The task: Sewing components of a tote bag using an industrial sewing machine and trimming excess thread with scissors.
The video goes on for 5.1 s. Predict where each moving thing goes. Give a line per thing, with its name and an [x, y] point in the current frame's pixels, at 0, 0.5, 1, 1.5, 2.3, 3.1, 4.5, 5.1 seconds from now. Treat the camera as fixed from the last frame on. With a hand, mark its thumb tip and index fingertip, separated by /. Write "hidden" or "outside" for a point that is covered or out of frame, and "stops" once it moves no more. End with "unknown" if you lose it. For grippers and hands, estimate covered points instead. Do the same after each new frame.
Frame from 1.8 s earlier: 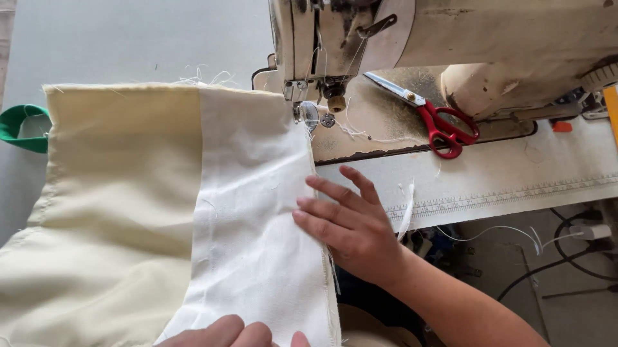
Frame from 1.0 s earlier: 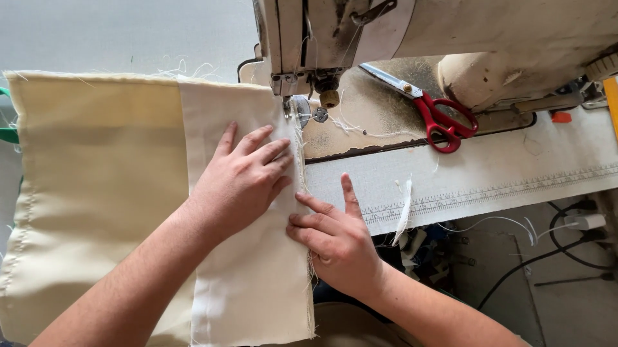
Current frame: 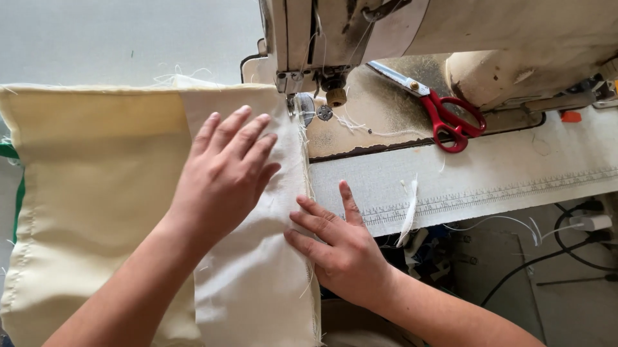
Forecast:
cream and white tote bag with green handles: [162, 217] [167, 212] [177, 192] [171, 158] [192, 133] [180, 181] [174, 122] [173, 134]
long white fabric strip: hidden hidden hidden hidden [279, 237] [255, 317] [271, 277] [278, 288]
left hand: [276, 161]/[274, 135] [289, 167]/[286, 151] [292, 176]/[285, 138] [288, 134]/[280, 96] [202, 128]/[192, 149] [285, 184]/[290, 159] [306, 244]/[300, 199] [302, 230]/[301, 230]
right hand: [304, 240]/[287, 236] [314, 233]/[293, 234] [309, 223]/[292, 223] [308, 178]/[293, 179] [315, 241]/[321, 222] [321, 222]/[305, 224] [333, 193]/[332, 179] [325, 226]/[320, 211]

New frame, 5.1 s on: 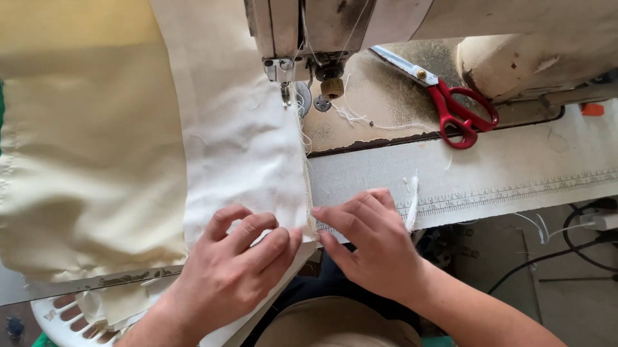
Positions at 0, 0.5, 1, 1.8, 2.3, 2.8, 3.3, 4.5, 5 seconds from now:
cream and white tote bag with green handles: [150, 130] [153, 128] [147, 109] [144, 63] [144, 71] [137, 72] [138, 46] [133, 45] [132, 24]
long white fabric strip: [266, 299] [258, 303] [253, 285] [265, 220] [271, 237] [269, 238] [271, 221] [272, 215] [271, 202]
left hand: [293, 236]/[292, 236] [288, 225]/[300, 203] [277, 229]/[297, 204] [274, 153]/[282, 150] [283, 174]/[291, 175] [272, 173]/[288, 169] [275, 156]/[290, 147] [283, 163]/[288, 146] [275, 144]/[284, 125]
right hand: [319, 230]/[314, 215] [311, 231]/[309, 231] [301, 231]/[296, 228] [308, 197]/[315, 176] [302, 198]/[312, 179] [298, 182]/[296, 183] [298, 157]/[296, 157] [312, 157]/[295, 152] [310, 138]/[286, 127]

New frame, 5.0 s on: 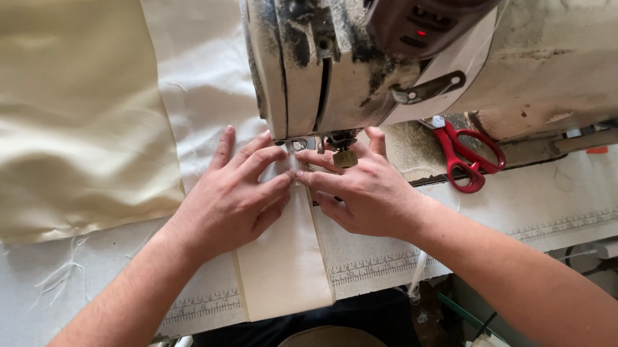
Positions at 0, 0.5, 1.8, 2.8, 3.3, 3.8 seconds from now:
cream and white tote bag with green handles: [130, 87] [132, 93] [120, 86] [126, 48] [130, 39] [128, 39]
long white fabric strip: [282, 260] [284, 257] [277, 267] [266, 243] [270, 236] [271, 237]
left hand: [283, 194]/[293, 175] [284, 165]/[284, 164] [293, 200]/[289, 186] [284, 170]/[280, 148] [286, 161]/[283, 147] [233, 155]/[234, 120]
right hand: [320, 186]/[295, 176] [308, 228]/[304, 193] [317, 195]/[298, 184] [431, 189]/[394, 150] unknown

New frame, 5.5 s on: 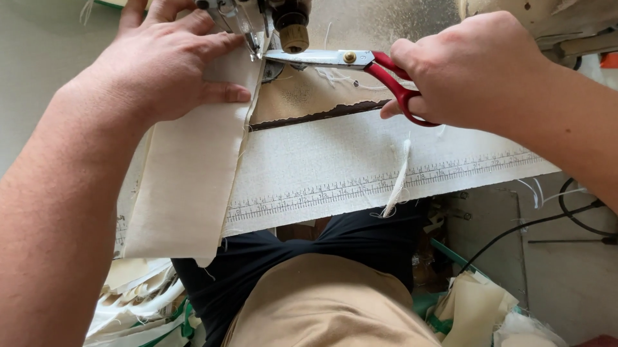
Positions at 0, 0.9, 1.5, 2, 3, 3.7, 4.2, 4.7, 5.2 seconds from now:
cream and white tote bag with green handles: [154, 10] outside outside outside outside outside [23, 129] [44, 143] [54, 156]
red-handled scissors: [372, 66] [455, 45] [450, 34] stops
long white fabric strip: [188, 169] [206, 159] [205, 156] [229, 220] stops
left hand: [248, 99]/[242, 37] outside [54, 3]/outside [204, 160]/[198, 154] [233, 126]/[196, 3] [196, 107]/[206, 127] [222, 116]/[211, 101] [246, 140]/[245, 134] [259, 138]/[256, 101]
right hand: [383, 108]/[426, 70] [449, 91]/[472, 67] [250, 169]/[245, 113] [244, 191]/[248, 124] [235, 152]/[241, 95] [238, 155]/[248, 84] [242, 167]/[251, 95] [245, 166]/[262, 126] [266, 168]/[269, 126]

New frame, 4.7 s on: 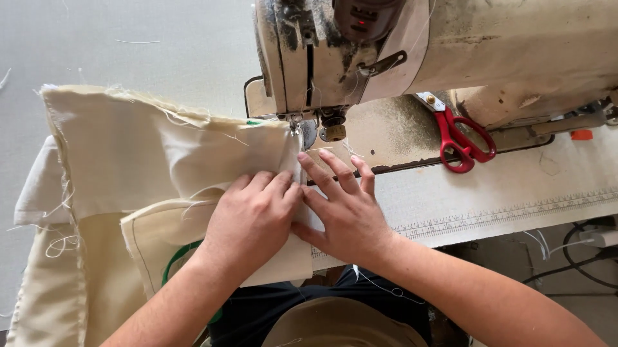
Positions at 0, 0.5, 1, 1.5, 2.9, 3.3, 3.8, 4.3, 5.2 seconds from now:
cream and white tote bag with green handles: [154, 207] [155, 215] [159, 214] [166, 224] [157, 245] [170, 236] [143, 260] [151, 271] [165, 237]
left hand: [290, 202]/[289, 197] [298, 200]/[296, 170] [302, 194]/[302, 162] [187, 325]/[160, 285] [281, 201]/[297, 180] [314, 325]/[321, 297] [203, 295]/[212, 281] [286, 327]/[288, 306] [293, 204]/[299, 181]
right hand: [287, 222]/[302, 191] [301, 223]/[306, 190] [519, 136]/[537, 123] [400, 232]/[399, 211] [536, 131]/[556, 118] [395, 203]/[392, 190] [291, 194]/[295, 169] [339, 191]/[339, 192] [318, 238]/[304, 237]

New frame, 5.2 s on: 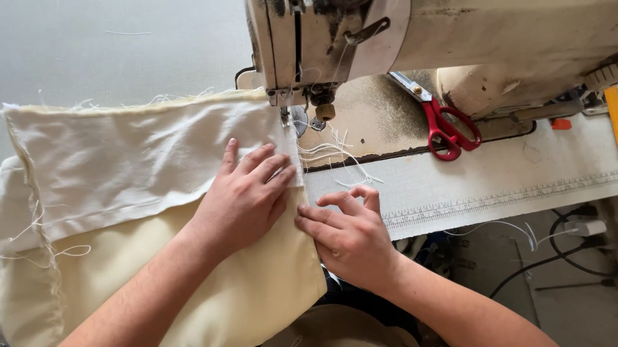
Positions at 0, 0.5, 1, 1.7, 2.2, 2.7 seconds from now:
cream and white tote bag with green handles: [154, 222] [155, 197] [155, 177] [165, 211] [159, 201] [154, 171]
left hand: [284, 191]/[290, 170] [279, 179]/[289, 160] [297, 275]/[285, 209] [320, 311]/[318, 276] [293, 191]/[291, 164] [286, 171]/[287, 143]
right hand: [309, 223]/[295, 222] [300, 206]/[292, 201] [305, 248]/[294, 243] [312, 245]/[299, 234] [318, 237]/[304, 239] [302, 209]/[291, 208]

